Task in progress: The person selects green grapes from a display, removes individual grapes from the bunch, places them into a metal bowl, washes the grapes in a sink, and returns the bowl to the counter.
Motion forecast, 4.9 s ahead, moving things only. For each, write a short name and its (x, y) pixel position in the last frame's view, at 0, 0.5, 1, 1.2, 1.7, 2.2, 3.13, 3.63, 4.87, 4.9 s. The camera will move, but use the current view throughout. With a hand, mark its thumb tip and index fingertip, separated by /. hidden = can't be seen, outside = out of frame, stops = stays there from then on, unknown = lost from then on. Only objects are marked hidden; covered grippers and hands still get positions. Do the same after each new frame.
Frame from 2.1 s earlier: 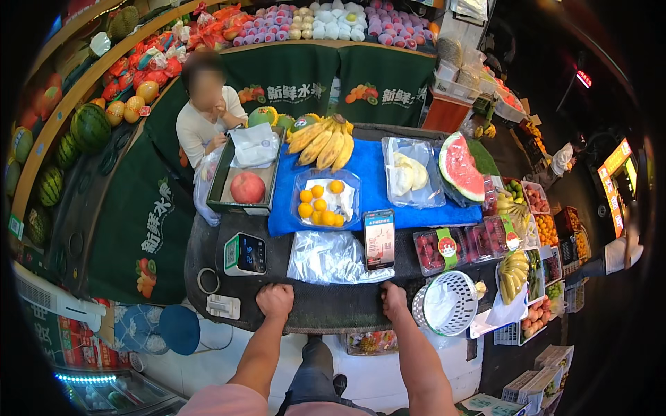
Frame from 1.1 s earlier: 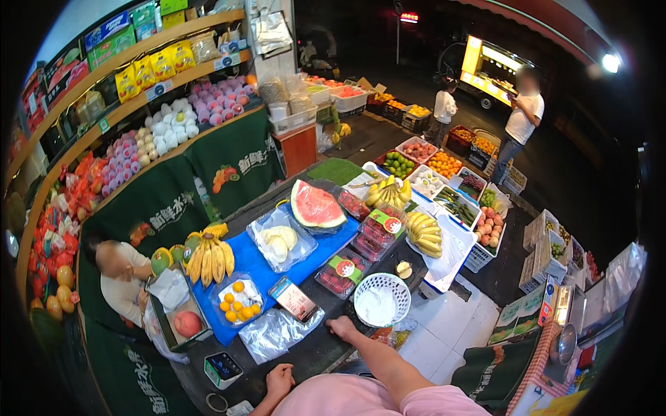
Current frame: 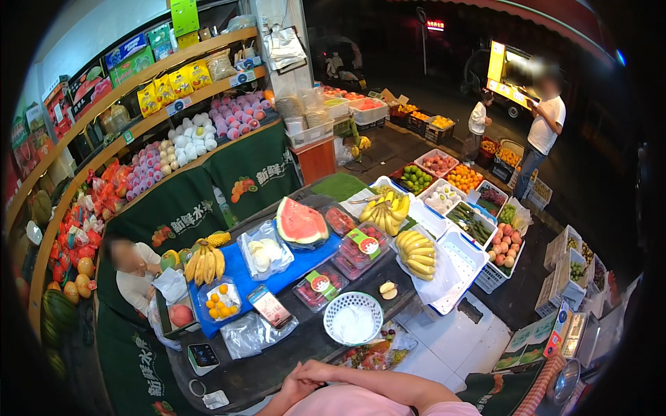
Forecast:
stainless steel bowl: (563, 382) (563, 382) (563, 382) (563, 382) (563, 382) (563, 382) (561, 394) (558, 406) stops
left hand: (300, 363)/(318, 367) (312, 359)/(331, 359) (333, 353)/(344, 355) (341, 346)/(351, 351) (372, 368)/(374, 378) (411, 381)/(407, 389) (491, 345)/(483, 348) (501, 327)/(499, 330) (521, 294)/(521, 297) (520, 292)/(521, 295)
right hand: (291, 372)/(305, 381) (304, 371)/(311, 380) (312, 357)/(316, 368) (327, 349)/(327, 363) (392, 364)/(383, 372) (476, 377)/(466, 385) (551, 402)/(547, 400) (550, 378)/(546, 377) (549, 342)/(546, 344) (548, 339)/(545, 341)

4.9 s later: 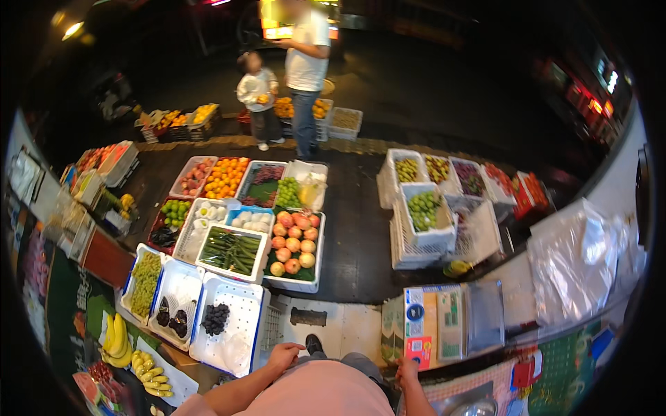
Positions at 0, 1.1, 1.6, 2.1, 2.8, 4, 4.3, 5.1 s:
left hand: (295, 352)/(303, 349) (304, 380)/(306, 379) (287, 368)/(291, 369) (266, 366)/(271, 366) (152, 336)/(153, 336) stops
right hand: (400, 358)/(396, 362) (352, 292)/(355, 298) (338, 283)/(341, 287) (328, 285)/(333, 288) (294, 272)/(301, 269) (193, 335)/(193, 335) (194, 332)/(194, 334) (181, 312)/(178, 310)

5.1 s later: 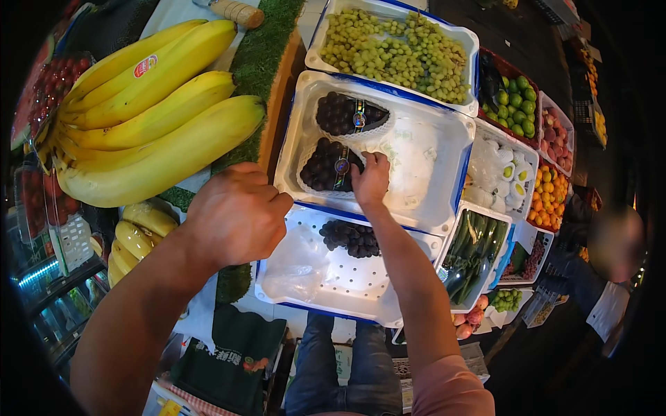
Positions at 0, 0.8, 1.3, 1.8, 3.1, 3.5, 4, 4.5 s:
right hand: (361, 162)/(364, 154) (367, 176)/(372, 156) (384, 169)/(389, 152) (362, 168)/(361, 158) (335, 113)/(339, 114) (338, 111)/(340, 112) (365, 117)/(364, 123) (362, 157)/(363, 159)

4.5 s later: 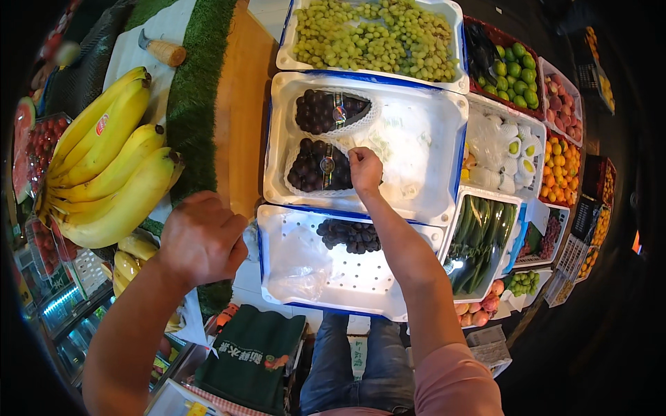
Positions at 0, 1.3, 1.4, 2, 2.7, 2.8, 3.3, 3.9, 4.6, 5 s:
left hand: (234, 238)/(238, 231) (238, 235)/(230, 236) (237, 235)/(230, 236) (239, 238)/(232, 237) (229, 234)/(239, 227) (228, 234)/(238, 229) (216, 232)/(227, 229) (220, 235)/(230, 233) (232, 232)/(231, 231) (236, 233)/(230, 235)
right hand: (351, 151)/(353, 153) (325, 133)/(328, 115) (317, 130)/(315, 116) (315, 128)/(307, 122) (300, 151)/(298, 147) (288, 158)/(288, 150) (274, 134)/(302, 127) (268, 144)/(289, 128) (292, 207)/(303, 193) (303, 187)/(319, 170)

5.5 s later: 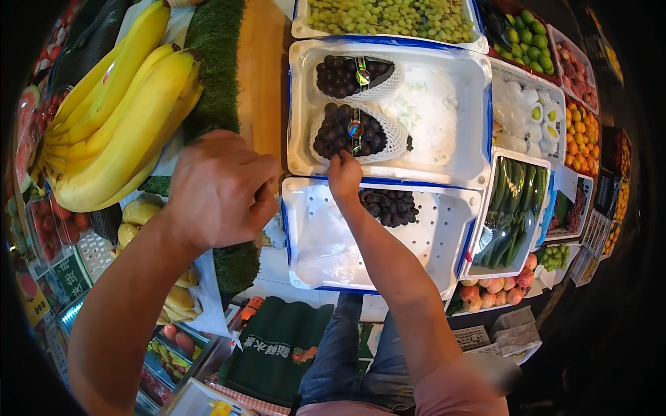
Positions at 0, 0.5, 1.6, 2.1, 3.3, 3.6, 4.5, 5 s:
left hand: (260, 188)/(254, 187) (257, 187)/(261, 183) (261, 188)/(253, 188) (255, 183)/(255, 182) (275, 183)/(262, 187) (276, 182)/(263, 187) (281, 177)/(268, 183) (281, 179)/(267, 182)
right hand: (334, 156)/(338, 152) (328, 136)/(327, 138) (329, 193)/(323, 194) (333, 212)/(330, 212) (389, 211)/(394, 217) (378, 237)/(385, 239) (406, 231)/(406, 235) (432, 188)/(430, 193)

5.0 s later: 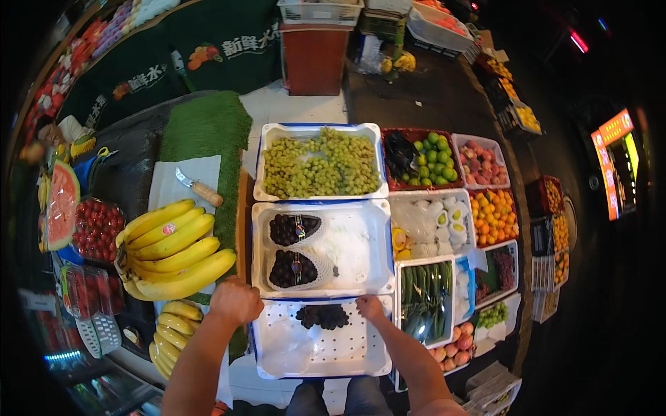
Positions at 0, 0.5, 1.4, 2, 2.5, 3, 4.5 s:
bunch of green grapes: (361, 158) (361, 158) (357, 153) (373, 137) (387, 236) outside (191, 324)
left hand: (256, 298)/(248, 300) (250, 308)/(245, 311) (250, 315)/(246, 317) (255, 305)/(249, 308) (289, 313)/(283, 312) outside outside
right hand: (357, 298)/(357, 302) (379, 171)/(380, 172) (372, 143)/(374, 144) (387, 125)/(391, 125) (444, 190)/(452, 188) unknown

